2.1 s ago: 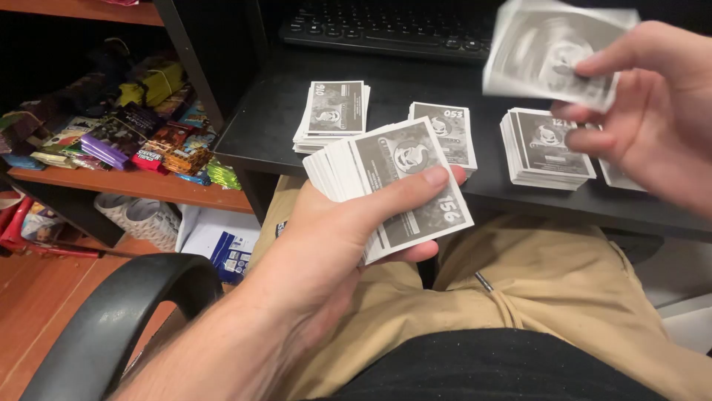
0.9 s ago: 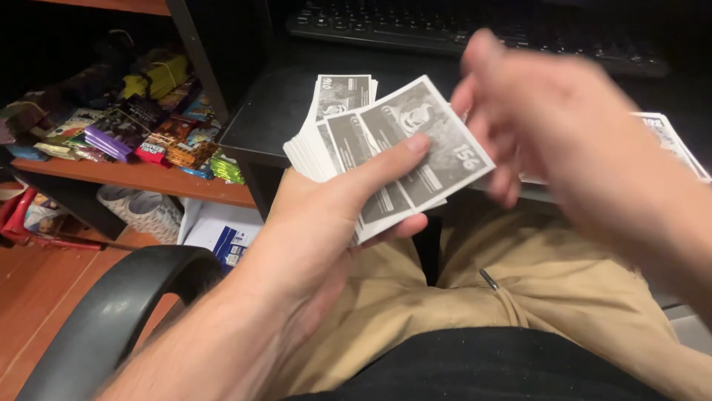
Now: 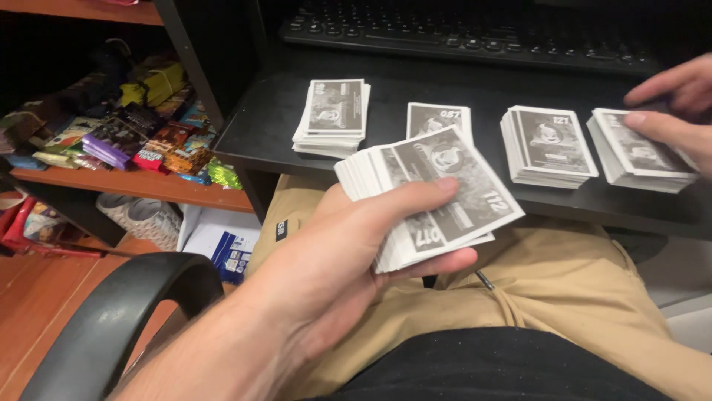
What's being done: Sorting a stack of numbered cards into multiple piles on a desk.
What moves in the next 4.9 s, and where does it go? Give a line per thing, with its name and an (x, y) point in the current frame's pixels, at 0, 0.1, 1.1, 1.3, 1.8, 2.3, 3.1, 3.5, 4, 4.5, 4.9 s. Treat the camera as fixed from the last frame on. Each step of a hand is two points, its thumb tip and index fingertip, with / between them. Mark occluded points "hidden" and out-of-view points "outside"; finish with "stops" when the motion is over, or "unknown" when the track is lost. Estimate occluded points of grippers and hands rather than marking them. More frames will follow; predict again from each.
fanned stack of numbered cards: (417, 198) (422, 198) (408, 201) (405, 200) (387, 196) (383, 198) (407, 215) (416, 224) (439, 214) (430, 168) (355, 186)
thin pile of numbered cards: (439, 125) (439, 125) (439, 125) (439, 125) (428, 130) (422, 122) stops
medium pile of numbered cards: (547, 146) (547, 146) (547, 146) (547, 146) (547, 146) (546, 150) (507, 144) stops
thick pile of numbered cards: (640, 150) (640, 150) (640, 150) (640, 150) (640, 150) (640, 150) (640, 150) (614, 149) (634, 147) (620, 141) (620, 141)
card numbered 087: (439, 124) (439, 124) (439, 124) (439, 124) (428, 126) (424, 121) stops
card numbered 156: (637, 150) (652, 150) (652, 150) (652, 150) (652, 150) (652, 150) (652, 150) (607, 155) (599, 157) (620, 142) (620, 142)
card numbered 112: (457, 185) (467, 183) (553, 138) (554, 152) (554, 152) (550, 141) (513, 138) stops
card numbered 017: hidden hidden (437, 191) (430, 191) (409, 189) (408, 191) (432, 212) (441, 221) (473, 210) (494, 160) (498, 66)
left hand: (460, 188)/(469, 168) (466, 186)/(471, 167) (459, 188)/(458, 162) (450, 187)/(449, 158) (425, 171)/(427, 152) (424, 176)/(437, 157) (452, 199)/(465, 183) (464, 211)/(472, 190) (490, 204)/(490, 177) (492, 155)/(479, 135) (421, 173)/(431, 146)

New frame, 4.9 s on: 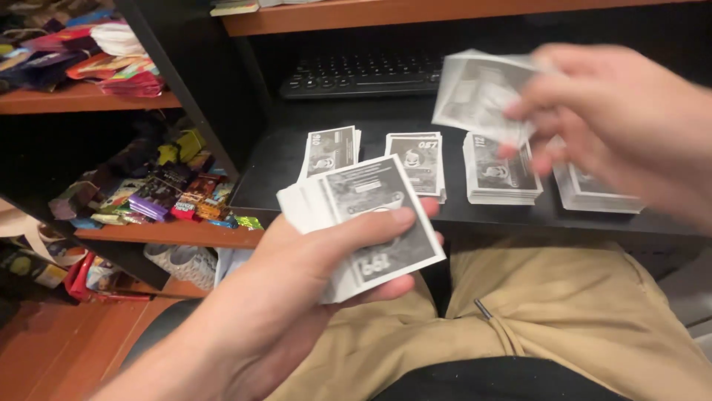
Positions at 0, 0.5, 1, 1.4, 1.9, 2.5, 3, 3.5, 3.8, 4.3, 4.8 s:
fanned stack of numbered cards: (363, 226) (352, 225) (354, 220) (418, 226) (416, 226) (376, 230) (382, 230) (390, 228) (380, 217) (353, 222) (347, 205)
card numbered 017: (487, 98) (332, 151) (320, 157) stops
card numbered 199: (384, 221) (356, 225) (506, 121) (635, 136) (612, 160) (571, 152) stops
card numbered 065: hidden hidden (364, 217) (454, 219) (448, 226) (435, 130) (393, 159) (393, 159) (393, 159) (393, 159) hidden
card numbered 136: hidden hidden hidden hidden hidden (373, 246) (408, 233) (492, 162) (488, 167) (478, 178) (478, 178)
card numbered 090: hidden hidden hidden hidden hidden hidden hidden (405, 227) (408, 205) (441, 114) (400, 174)
card numbered 033: hidden hidden hidden hidden hidden hidden hidden hidden hidden (379, 215) (375, 186)
left hand: (418, 212)/(431, 180) (380, 211)/(386, 187) (393, 202)/(399, 169) (460, 215)/(465, 188) (459, 218)/(451, 187) (414, 221)/(422, 190) (425, 229)/(422, 189) (417, 218)/(427, 184) (418, 203)/(424, 173) (397, 209)/(394, 174) (384, 193)/(381, 166)
right hand: (499, 116)/(495, 113) (328, 133)/(339, 117) (526, 152)/(514, 140) (633, 113)/(618, 94) (606, 137)/(617, 99) (440, 112)/(445, 95) (418, 188)/(439, 206) (495, 137)/(502, 111) (445, 199)/(462, 203) (445, 100)/(441, 83) (405, 130)/(407, 132)

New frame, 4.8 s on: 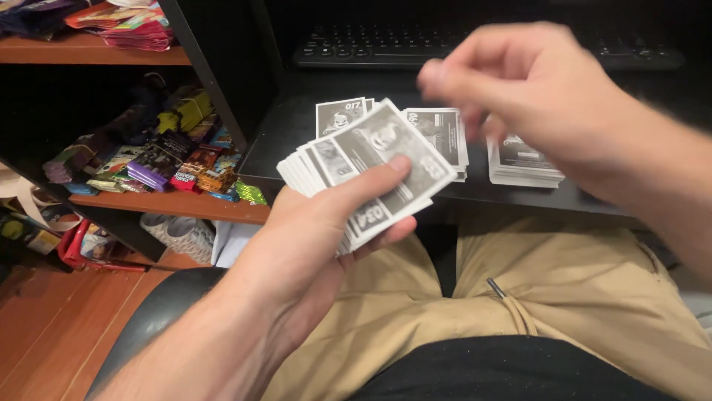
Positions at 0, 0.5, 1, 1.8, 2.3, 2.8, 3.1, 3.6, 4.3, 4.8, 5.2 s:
fanned stack of numbered cards: (365, 178) (336, 190) (357, 198) (324, 193) (312, 192) (301, 190) (291, 179) (378, 186) (447, 203) (415, 187) (366, 188)
card numbered 033: (395, 159) (395, 83) (345, 124) hidden hidden hidden hidden hidden hidden hidden hidden
card numbered 034: hidden (356, 181) (389, 188) (350, 91) (335, 120) hidden hidden hidden hidden hidden hidden
card numbered 017: hidden hidden hidden (344, 182) (336, 179) (347, 130) (339, 120) stops
card numbered 187: hidden hidden hidden hidden hidden (317, 180) (307, 157) (600, 93) (632, 144) (624, 138) (611, 128)
card numbered 064: hidden hidden hidden hidden hidden hidden hidden (406, 180) (485, 191) (534, 93) (439, 109)
card numbered 093: hidden hidden hidden hidden hidden hidden hidden hidden hidden (445, 177) (389, 179)
left hand: (408, 165)/(400, 140) (385, 169)/(389, 145) (397, 191)/(396, 158) (372, 164)/(372, 143) (354, 172)/(349, 148) (344, 173)/(333, 155) (344, 155)/(341, 149) (436, 187)/(432, 166) (476, 196)/(480, 172) (459, 176)/(458, 151) (405, 180)/(404, 158)
right hand: (425, 105)/(425, 109) (389, 65)/(381, 70) (344, 107)/(360, 94) (346, 80)/(343, 64) (320, 136)/(342, 136) (342, 101)/(352, 89) (341, 173)/(362, 169) (616, 111)/(611, 91) (626, 124)/(629, 89) (546, 134)/(519, 118) (436, 98)/(434, 78)

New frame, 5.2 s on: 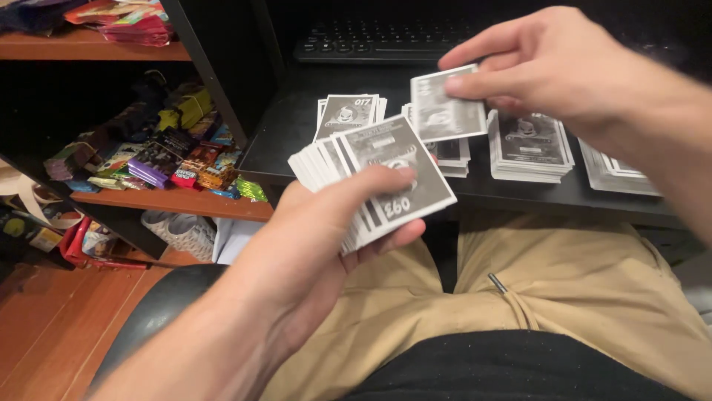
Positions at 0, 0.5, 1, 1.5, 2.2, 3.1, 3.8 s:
fanned stack of numbered cards: (373, 182) (347, 171) (346, 174) (345, 180) (338, 177) (328, 187) (342, 179)
card numbered 064: (447, 104) (444, 118) (440, 138) hidden hidden hidden hidden
card numbered 093: (399, 170) (394, 138) (466, 94) (434, 136) stops
card numbered 009: hidden hidden (371, 164) (372, 170) (339, 111) (333, 110) hidden
card numbered 011: hidden hidden hidden hidden (362, 165) (391, 88) (360, 120)
card numbered 168: hidden hidden hidden hidden hidden (347, 182) (366, 176)
left hand: (413, 174)/(411, 152) (404, 149)/(403, 142) (398, 159)/(404, 135) (388, 169)/(392, 143) (374, 149)/(368, 134) (366, 157)/(383, 147) (371, 158)/(370, 142)
right hand: (445, 93)/(442, 72) (405, 142)/(426, 157) (462, 82)/(465, 66) (416, 103)/(432, 98) (342, 103)/(358, 76) (409, 93)/(428, 85) (355, 93)/(371, 83)

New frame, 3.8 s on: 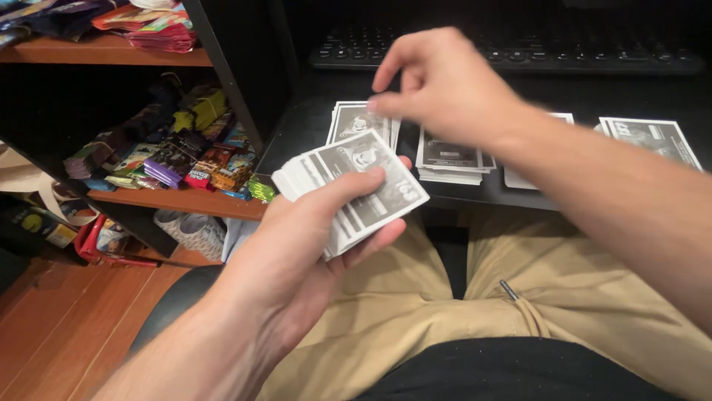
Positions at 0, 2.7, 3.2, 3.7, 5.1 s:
fanned stack of numbered cards: (350, 192) hidden (182, 251) (351, 147) (417, 150)
card numbered 168: (373, 184) (700, 75) stops

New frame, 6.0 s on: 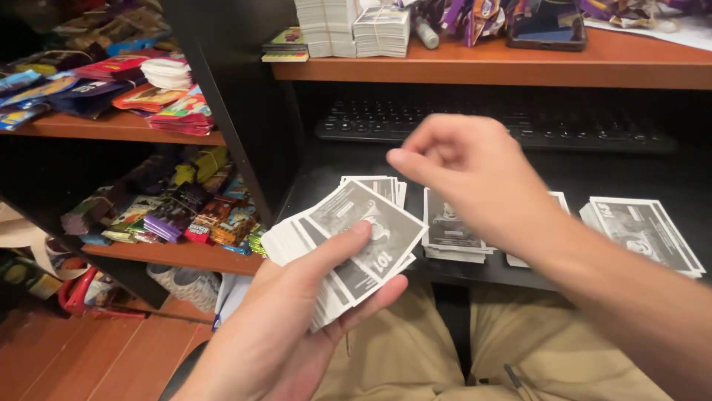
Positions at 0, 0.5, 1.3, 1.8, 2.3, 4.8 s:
fanned stack of numbered cards: (343, 254) (412, 268) (418, 275) (423, 284) (420, 277) (400, 264)
card numbered 101: (365, 236) (539, 202) (530, 226) (526, 242) stops
card numbered 200: hidden (450, 259) (469, 272) (564, 216) (618, 238) (618, 238)
card numbered 033: hidden hidden hidden (456, 283) (483, 274) hidden
left hand: (425, 207)/(426, 186) (473, 238)/(471, 213) (450, 258)/(458, 227) (464, 272)/(469, 237) (462, 266)/(454, 236) (450, 255)/(459, 229)
right hand: (443, 168)/(440, 159) (524, 210)/(523, 198) (505, 207)/(515, 196) (554, 211)/(546, 213) (618, 156)/(604, 182) (557, 192)/(542, 173)

